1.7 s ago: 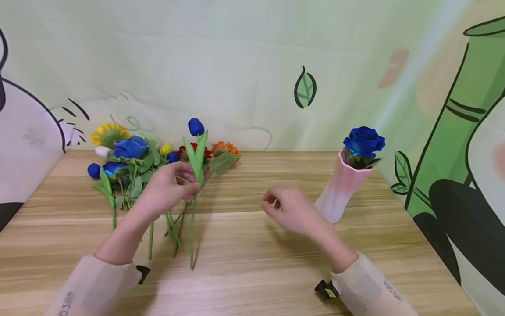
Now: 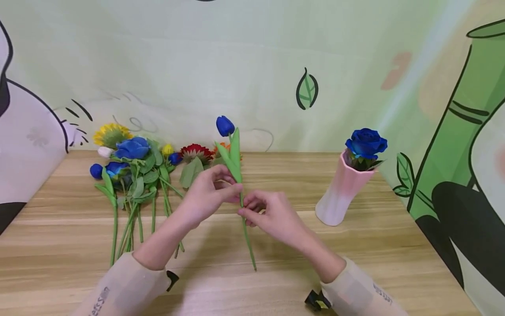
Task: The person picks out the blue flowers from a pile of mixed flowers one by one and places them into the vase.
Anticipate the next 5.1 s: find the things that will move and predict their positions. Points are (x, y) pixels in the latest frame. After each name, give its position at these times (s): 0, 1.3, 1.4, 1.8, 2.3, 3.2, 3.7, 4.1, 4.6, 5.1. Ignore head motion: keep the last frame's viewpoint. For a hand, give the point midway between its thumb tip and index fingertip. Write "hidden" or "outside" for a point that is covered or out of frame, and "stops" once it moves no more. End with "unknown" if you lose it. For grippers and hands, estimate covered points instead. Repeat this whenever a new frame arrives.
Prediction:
blue tulip with green leaves: (236, 170) (241, 169) (240, 169) (243, 169) (250, 165) (244, 172) (238, 177) (239, 173) (246, 166) (271, 132)
left hand: (239, 181) (243, 179) (243, 181) (238, 185) (218, 188) (210, 192) stops
right hand: (238, 207) (246, 198) (247, 197) (251, 192) (262, 186) (266, 177) (265, 173) (268, 169) (276, 161) (297, 143)

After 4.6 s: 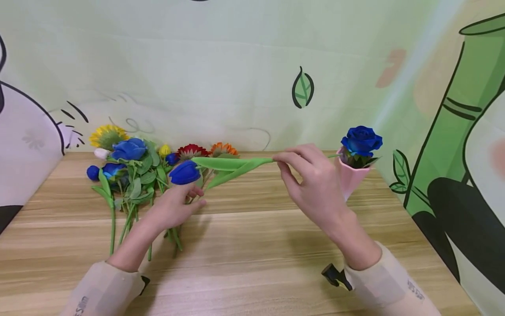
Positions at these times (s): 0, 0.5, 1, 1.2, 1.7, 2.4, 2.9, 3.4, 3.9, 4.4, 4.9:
blue tulip with green leaves: (242, 165) (267, 131) (298, 107) (305, 103) (315, 97) (324, 105) (318, 113) (329, 122) (335, 128) (333, 128) (336, 137)
right hand: (272, 160) (293, 142) (310, 131) (314, 130) (321, 126) (326, 131) (317, 128) (323, 131) (327, 134) (327, 135) (329, 140)

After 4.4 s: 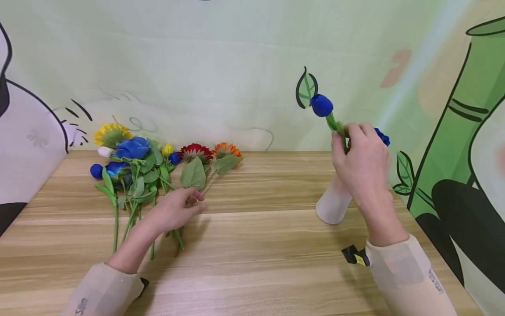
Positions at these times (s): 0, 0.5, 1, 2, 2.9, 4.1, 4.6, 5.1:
blue tulip with green leaves: (338, 128) (341, 137) (343, 140) stops
left hand: (208, 199) (207, 198) (205, 197) (203, 198) (201, 197) (154, 176) (137, 182) unknown
right hand: (331, 135) (333, 141) (329, 141) (302, 150) (276, 187) (281, 192) stops

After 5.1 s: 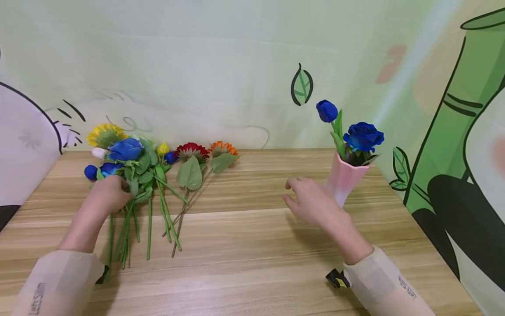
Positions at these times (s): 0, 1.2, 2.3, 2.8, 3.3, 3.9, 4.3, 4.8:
light blue rose with leafy stem: (133, 173) (132, 173) (132, 174) hidden hidden (136, 168) (139, 161) (156, 159)

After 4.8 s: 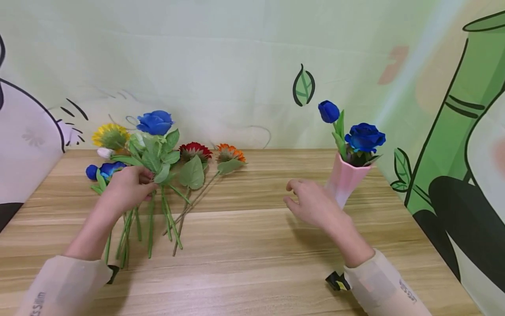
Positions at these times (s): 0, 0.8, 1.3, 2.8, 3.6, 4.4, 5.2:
light blue rose with leafy stem: (159, 158) (190, 157) (206, 158) (233, 158) (234, 161) (241, 158) (249, 153)
left hand: (162, 180) (193, 181) (207, 182) (236, 182) (239, 181) (237, 184) (220, 191)
right hand: (281, 192) (273, 192) (261, 198) (236, 200) (237, 194) (249, 187) (271, 175)

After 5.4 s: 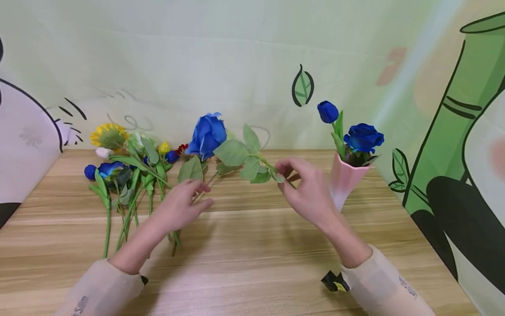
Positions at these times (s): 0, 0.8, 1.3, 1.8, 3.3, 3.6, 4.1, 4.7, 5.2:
light blue rose with leafy stem: (246, 155) (237, 176) (247, 171) (266, 138) (322, 119) (322, 118) (329, 117) (332, 119) (329, 122)
right hand: (272, 173) (273, 166) (282, 160) (300, 145) (327, 144) (329, 148) (332, 154) (334, 150) (327, 146)

